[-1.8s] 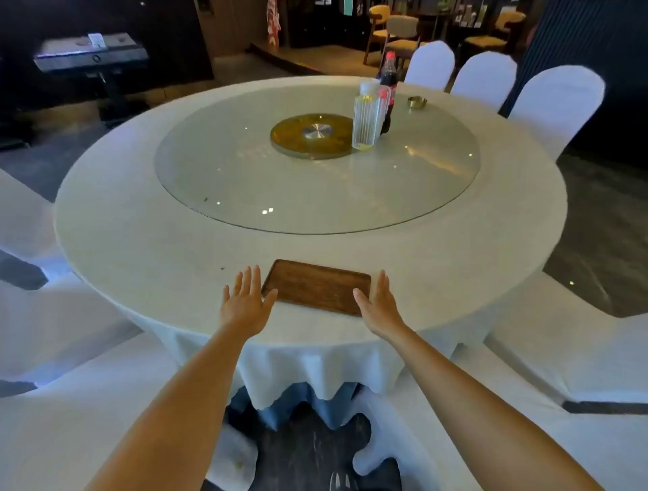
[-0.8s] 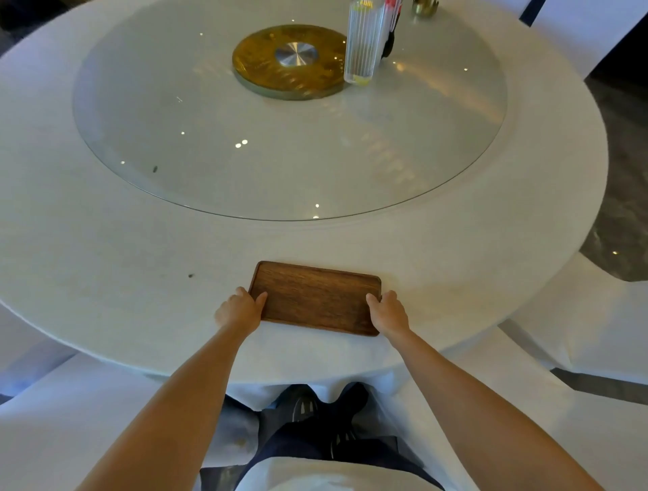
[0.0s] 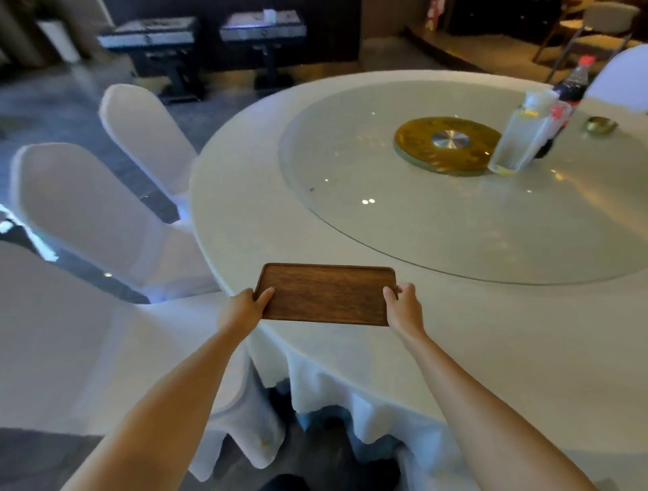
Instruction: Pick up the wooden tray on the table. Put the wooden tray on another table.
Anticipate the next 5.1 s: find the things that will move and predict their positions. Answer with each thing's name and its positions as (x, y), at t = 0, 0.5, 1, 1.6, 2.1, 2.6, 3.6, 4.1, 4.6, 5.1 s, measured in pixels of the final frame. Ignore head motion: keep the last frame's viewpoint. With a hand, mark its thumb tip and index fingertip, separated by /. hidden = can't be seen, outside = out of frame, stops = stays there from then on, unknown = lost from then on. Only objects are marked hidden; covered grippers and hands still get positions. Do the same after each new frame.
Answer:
dark wooden tray: (326, 294) (74, 349) outside outside outside outside outside outside outside outside
left hand: (270, 286)/(256, 309) outside outside outside outside outside outside outside outside outside
right hand: (388, 287)/(396, 290) (158, 296)/(176, 297) outside outside outside outside outside outside outside outside

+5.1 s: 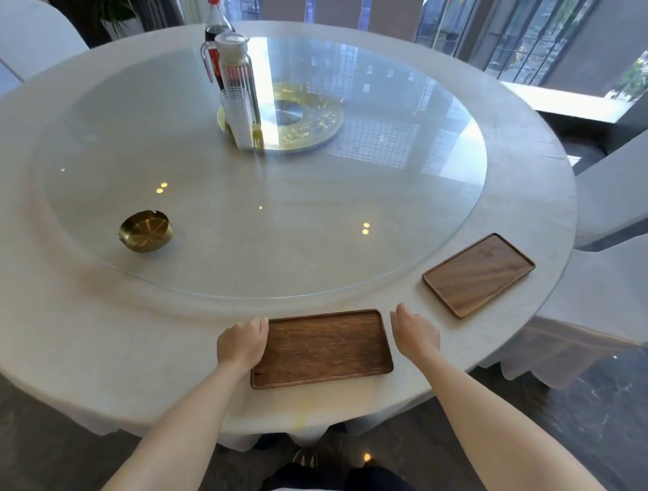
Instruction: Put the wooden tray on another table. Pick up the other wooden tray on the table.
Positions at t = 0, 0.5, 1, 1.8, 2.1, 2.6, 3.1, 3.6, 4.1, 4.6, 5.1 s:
lighter wooden tray with diagonal grain: (479, 274) (479, 274) (479, 275) (463, 268) (418, 268) (326, 319) (321, 346) (320, 347) (320, 346) (321, 341) (452, 323)
left hand: (260, 314)/(255, 337) (361, 280)/(361, 301) (435, 280)/(420, 297) (423, 272)/(409, 287) (371, 268)/(356, 283) (269, 314)/(253, 331) (263, 344)/(246, 355) (257, 344)/(244, 356) (269, 342)/(251, 371) (280, 337)/(262, 359) (424, 304)/(395, 317)
right hand: (399, 312)/(403, 321) (495, 252)/(497, 261) (530, 250)/(527, 255) (515, 259)/(512, 265) (475, 261)/(475, 270) (395, 307)/(395, 319) (390, 336)/(392, 343) (386, 341)/(389, 343) (376, 335)/(386, 345) (380, 330)/(387, 345) (520, 333)/(520, 352)

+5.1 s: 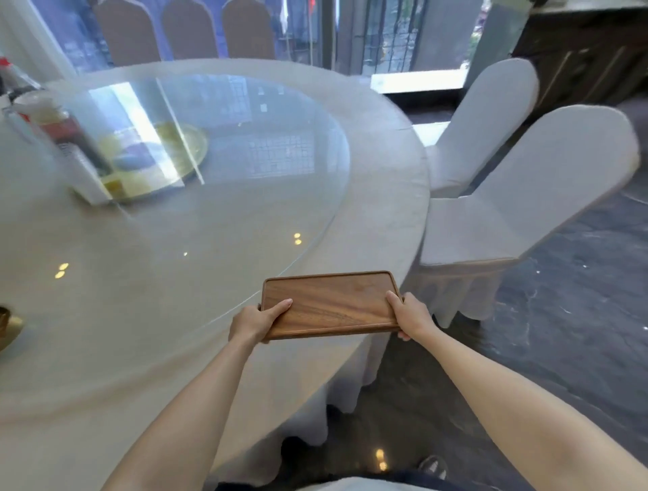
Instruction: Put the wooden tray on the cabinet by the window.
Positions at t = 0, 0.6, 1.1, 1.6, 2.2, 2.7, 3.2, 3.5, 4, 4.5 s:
lighter wooden tray with diagonal grain: (330, 304) (632, 230) outside outside outside outside outside outside outside outside
left hand: (294, 297)/(281, 319) (595, 209)/(570, 224) outside outside outside outside outside outside outside/(628, 4) outside/(598, 2)
right hand: (387, 290)/(396, 306) outside outside outside outside outside outside outside outside outside

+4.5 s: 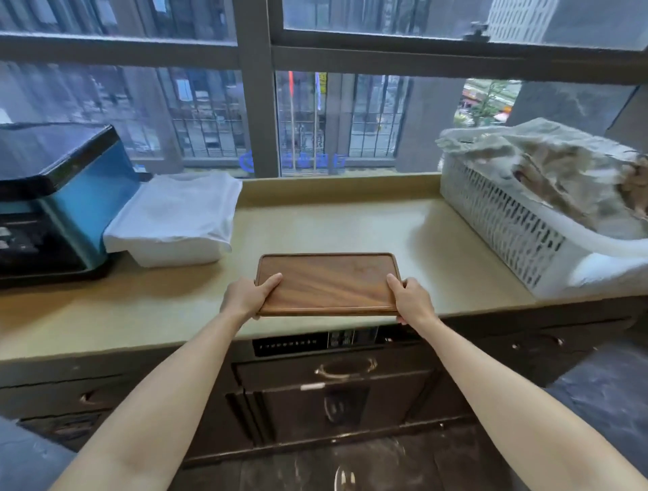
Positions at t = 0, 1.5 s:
lighter wooden tray with diagonal grain: (327, 283) (328, 203)
left hand: (281, 273)/(264, 305) (297, 199)/(284, 217)
right hand: (389, 274)/(395, 293) (363, 196)/(368, 206)

